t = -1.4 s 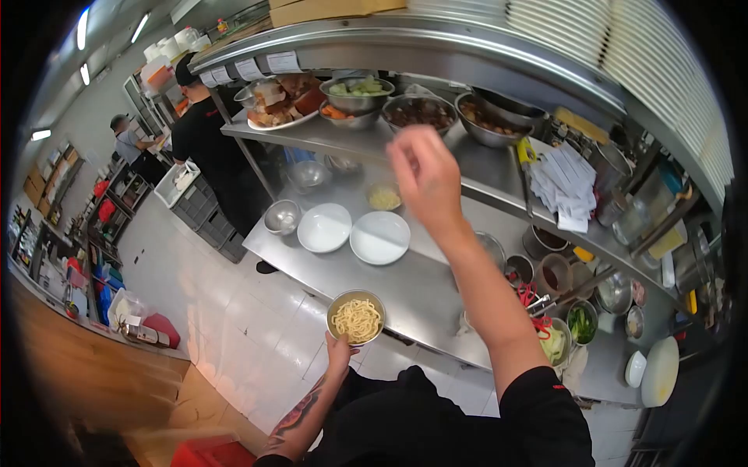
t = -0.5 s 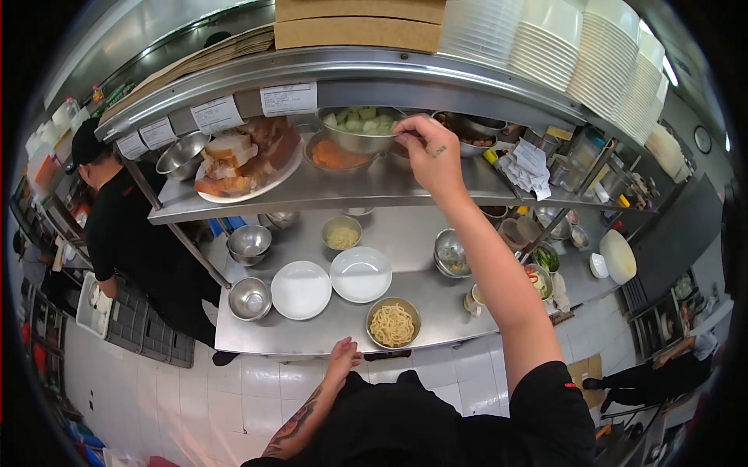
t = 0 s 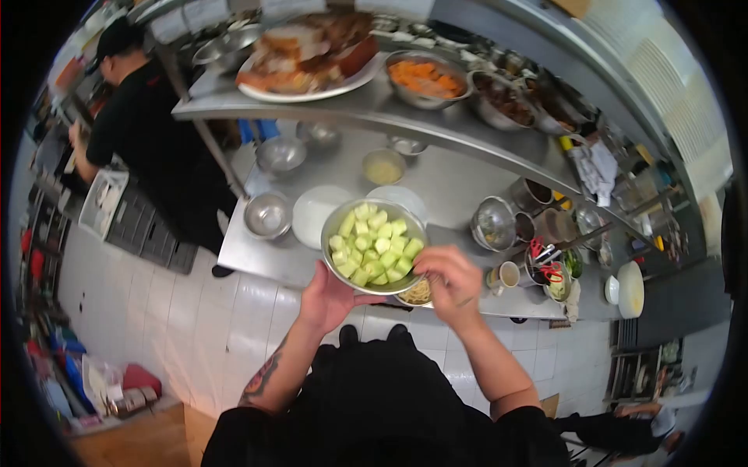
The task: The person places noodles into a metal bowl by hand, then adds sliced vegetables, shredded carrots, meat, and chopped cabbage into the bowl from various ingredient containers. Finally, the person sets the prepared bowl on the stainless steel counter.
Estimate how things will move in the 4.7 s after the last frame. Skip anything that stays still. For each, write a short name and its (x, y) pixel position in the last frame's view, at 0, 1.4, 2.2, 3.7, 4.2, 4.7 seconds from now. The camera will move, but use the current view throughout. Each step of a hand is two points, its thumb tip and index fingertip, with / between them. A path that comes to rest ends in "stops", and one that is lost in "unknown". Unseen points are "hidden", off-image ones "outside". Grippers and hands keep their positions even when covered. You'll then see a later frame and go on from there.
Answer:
metal bowl of green vegetable chunks: (375, 245) (357, 282) (373, 283) (384, 293) (392, 303) (388, 316)
left hand: (324, 258)/(357, 245) (322, 275)/(346, 266) (342, 268)/(367, 263) (349, 277)/(377, 271) (359, 287)/(384, 283) (360, 297)/(384, 298)
right hand: (432, 266)/(423, 265) (381, 287)/(377, 279) (427, 263)/(432, 249) (423, 284)/(419, 285) (399, 301)/(408, 288) (397, 325)/(401, 313)

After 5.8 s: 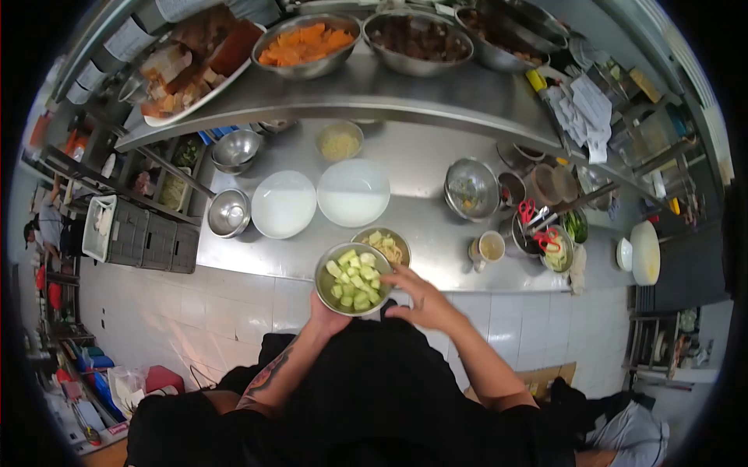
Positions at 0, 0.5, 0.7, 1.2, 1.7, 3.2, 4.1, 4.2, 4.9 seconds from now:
small metal bowl with noodles: (382, 250) (376, 266) (377, 260) (244, 306) (151, 278) (142, 186) (162, 109) (165, 101) (168, 77)
metal bowl of green vegetable chunks: (353, 279) (416, 177) (360, 54) (306, 21) (215, 47) hidden hidden hidden hidden
left hand: (329, 271)/(353, 261) (355, 267)/(348, 257) (357, 269)/(357, 259) (237, 321)/(237, 309) (158, 298)/(158, 285) (137, 196)/(142, 178) (145, 84)/(145, 83) (151, 83)/(150, 82) (147, 95)/(146, 95)
right hand: (395, 300)/(390, 276) (468, 214)/(478, 192) (418, 109)/(434, 82) (317, 39)/(333, 30) (223, 135)/(232, 111) (148, 188)/(150, 187) (165, 102)/(170, 97) (168, 94)/(173, 89) (176, 72)/(177, 71)

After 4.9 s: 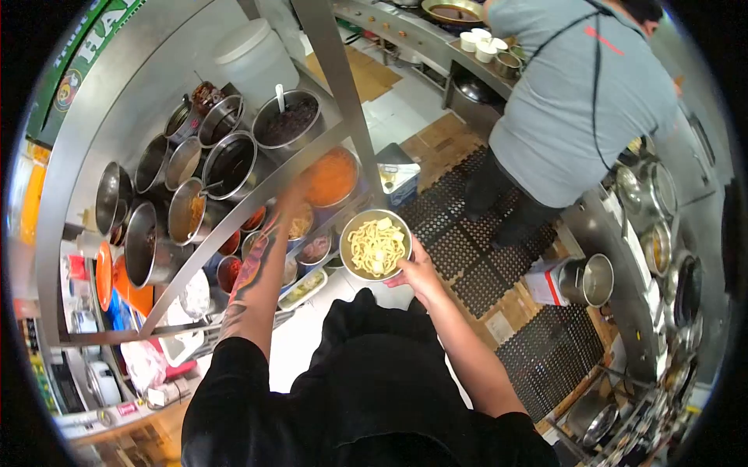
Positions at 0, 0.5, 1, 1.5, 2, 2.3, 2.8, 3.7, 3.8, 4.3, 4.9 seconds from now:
small metal bowl with noodles: (376, 245) (380, 240) (369, 235) (358, 275) (363, 278) (379, 283) (378, 268) (371, 251) (371, 251) (372, 256) (371, 249)
handful of shredded carrots: hidden hidden (353, 214) (365, 277) (363, 278) (379, 282) (378, 268) (371, 252) (371, 252) (372, 257) (373, 249)
left hand: (316, 173)/(314, 164) (322, 175)/(320, 165) (343, 213)/(346, 200) (351, 283)/(360, 273) (349, 265)/(356, 260) (351, 213)/(351, 206) (351, 220)/(351, 214) (355, 231)/(359, 226) (352, 218)/(354, 213) (353, 218)/(349, 213) (346, 212)/(348, 205)
right hand: (400, 259)/(404, 230) (402, 250)/(401, 225) (390, 250)/(396, 221) (368, 293)/(383, 274) (372, 294)/(385, 276) (387, 298)/(401, 281) (387, 283)/(400, 267) (378, 267)/(393, 250) (378, 266)/(393, 250) (379, 272)/(393, 256) (378, 266)/(393, 248)

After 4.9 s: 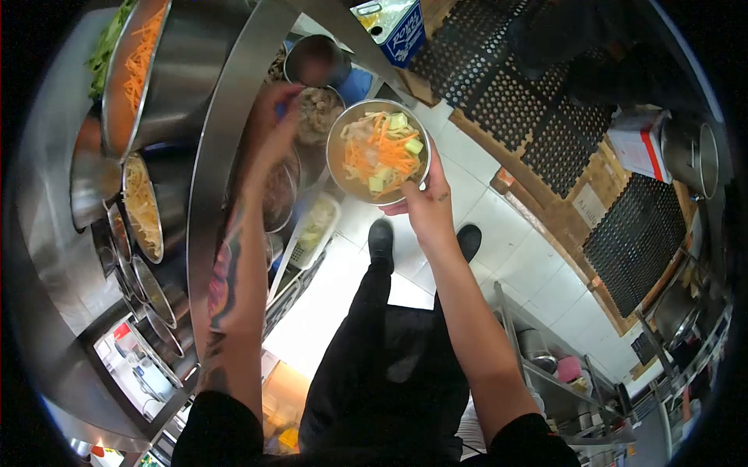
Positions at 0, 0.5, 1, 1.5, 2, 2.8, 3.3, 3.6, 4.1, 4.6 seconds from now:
small metal bowl with noodles: (379, 152) (392, 166) (412, 164) (396, 160) (394, 164) (389, 180) (372, 200) (369, 208) (373, 220) (359, 219)
handful of shredded carrots: (383, 151) (396, 166) (416, 164) (400, 160) (399, 163) hidden hidden hidden hidden hidden
handful of meat strips: hidden hidden hidden hidden hidden (392, 184) (371, 192) (367, 206) (370, 217) (355, 215)
left hand: (295, 100)/(296, 85) (269, 62)/(248, 46) (263, 63)/(252, 50) (244, 55)/(233, 52) (229, 64)/(224, 65) (362, 186)/(375, 153) (345, 220)/(356, 218) (209, 207)/(208, 198) (214, 228)/(216, 224) (215, 231)/(218, 227)
right hand: (406, 183)/(427, 133) (422, 193)/(435, 149) (439, 189)/(450, 150) (427, 186)/(437, 141) (424, 189)/(434, 144) (415, 210)/(430, 162) (401, 226)/(414, 182) (396, 232)/(409, 190) (398, 244)/(408, 203) (386, 244)/(396, 199)

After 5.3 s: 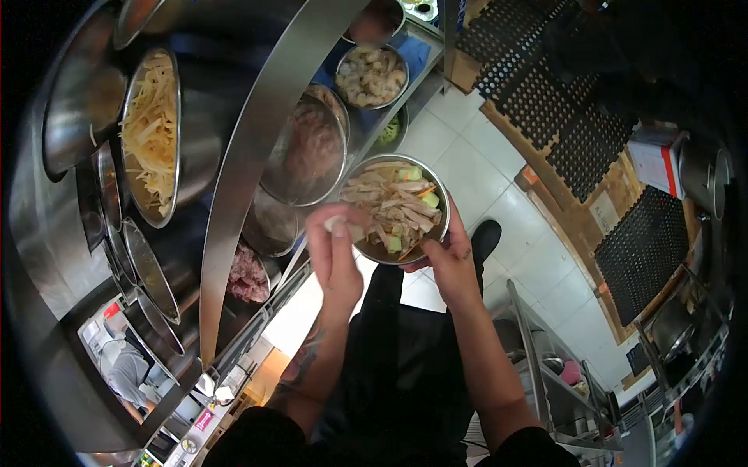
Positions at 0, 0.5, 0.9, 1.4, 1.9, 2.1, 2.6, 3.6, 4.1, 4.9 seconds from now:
small metal bowl with noodles: (394, 209) (390, 220) (409, 240) (397, 254) (401, 247) (395, 244) (355, 250) (366, 259) (370, 288) (425, 302)
handful of meat strips: (395, 203) (390, 213) (410, 234) (397, 249) (400, 243) (394, 239) (354, 242) (366, 248) hidden hidden
handful of round white slices: (341, 225) (379, 247) (396, 259) (386, 274) (390, 266) (386, 264) hidden hidden hidden hidden
left hand: (333, 222)/(337, 210) (350, 249)/(341, 228) (230, 175)/(218, 166) (239, 181)/(229, 173) (243, 196)/(234, 187) (245, 204)/(238, 194) (318, 262)/(306, 244) (269, 227)/(270, 205) (368, 311)/(356, 272) (341, 191)/(323, 174)
right hand: (427, 241)/(442, 187) (426, 251)/(441, 197) (434, 271)/(451, 225) (423, 282)/(440, 239) (427, 273)/(441, 234) (422, 271)/(436, 229) (384, 275)/(396, 227) (395, 288)/(408, 240) (395, 318)/(419, 273) (435, 319)/(441, 304)

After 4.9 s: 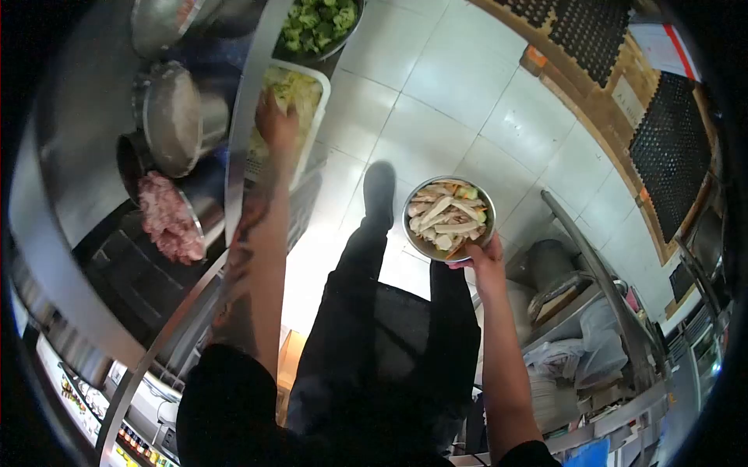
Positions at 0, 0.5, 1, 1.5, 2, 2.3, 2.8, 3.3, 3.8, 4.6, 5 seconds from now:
small metal bowl with noodles: (449, 219) (409, 183) (378, 157) (374, 170) (373, 160) (366, 155) (363, 246) outside outside outside outside
handful of chopped cabbage: hidden hidden hidden hidden (269, 144) (298, 164) (367, 265) outside outside outside outside
left hand: (299, 100)/(272, 86) (293, 107)/(283, 98) (298, 98)/(272, 83) (280, 115)/(266, 107) (259, 129)/(253, 124) (291, 169)/(294, 159) (350, 268)/(334, 234) outside outside outside outside
right hand: (468, 243)/(472, 218) (432, 201)/(435, 178) (404, 174)/(407, 147) (399, 184)/(403, 156) (398, 177)/(403, 149) (390, 172)/(393, 144) (400, 276)/(415, 220) outside outside outside outside

